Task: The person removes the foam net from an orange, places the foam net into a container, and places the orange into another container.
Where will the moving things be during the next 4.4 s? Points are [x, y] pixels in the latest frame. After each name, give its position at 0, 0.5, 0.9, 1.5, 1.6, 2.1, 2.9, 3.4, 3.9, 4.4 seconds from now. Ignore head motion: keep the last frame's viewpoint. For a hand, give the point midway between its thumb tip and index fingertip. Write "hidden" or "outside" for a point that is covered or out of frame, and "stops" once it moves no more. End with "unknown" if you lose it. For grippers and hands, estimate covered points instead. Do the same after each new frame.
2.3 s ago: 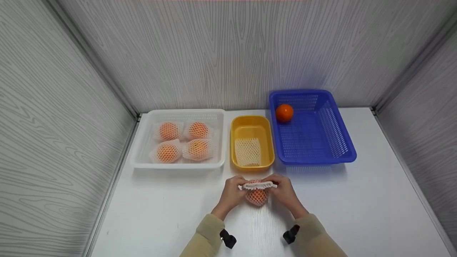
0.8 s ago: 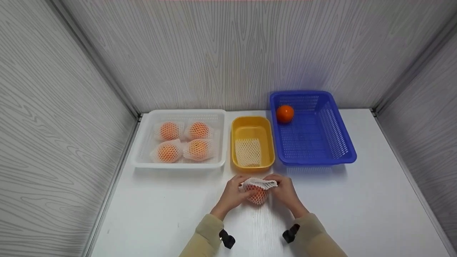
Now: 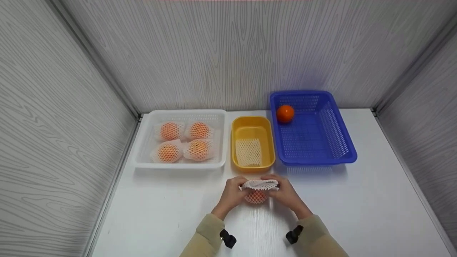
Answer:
orange: [256, 193] [257, 195] [259, 198] [262, 197] [262, 197] [263, 198] [264, 198] [263, 198] [263, 197] [267, 193]
white foam net: [258, 190] [258, 188] [257, 183] [255, 178] [253, 175] [254, 157] [252, 145] [254, 149] stops
left hand: [250, 184] [254, 183] [251, 181] [248, 175] [248, 173] [246, 156] [245, 142] [245, 146] [253, 159] [251, 157]
right hand: [259, 181] [261, 179] [258, 181] [259, 188] [259, 189] [259, 193] [260, 194] [259, 193] [259, 193] [262, 188]

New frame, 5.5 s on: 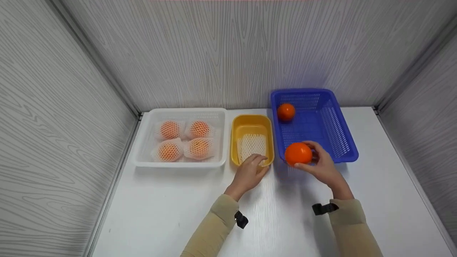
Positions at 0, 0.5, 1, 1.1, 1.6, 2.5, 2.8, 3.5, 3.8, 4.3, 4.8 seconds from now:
orange: [298, 154] [311, 133] [315, 126] [315, 125] [317, 123] [324, 141] [321, 147] [315, 133] [309, 126] [306, 116] [306, 116]
left hand: [265, 159] [274, 162] [281, 163] [282, 162] [283, 163] [282, 164] [281, 164] [280, 162] [270, 156] [242, 151] [216, 148]
right hand: [295, 150] [308, 126] [313, 119] [313, 118] [315, 112] [321, 129] [319, 134] [315, 116] [304, 116] [279, 128] [259, 142]

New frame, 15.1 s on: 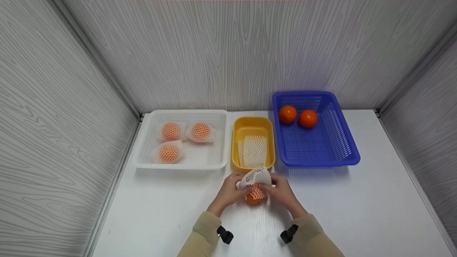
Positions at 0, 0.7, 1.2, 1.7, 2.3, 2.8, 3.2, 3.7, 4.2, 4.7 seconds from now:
orange: [255, 194] [257, 197] [259, 195] [261, 195] [261, 196] [261, 196] [261, 196] [269, 189] [284, 175] [296, 156]
white foam net: [256, 183] [254, 178] [254, 157] [256, 147] [255, 150] [251, 150] stops
left hand: [251, 179] [247, 176] [244, 158] [244, 150] [250, 146] [255, 159] [253, 156] [254, 155] [259, 159] [269, 163]
right hand: [255, 178] [254, 186] [256, 189] [257, 190] [258, 190] [258, 190] [259, 190] [266, 182] [281, 169] [294, 149]

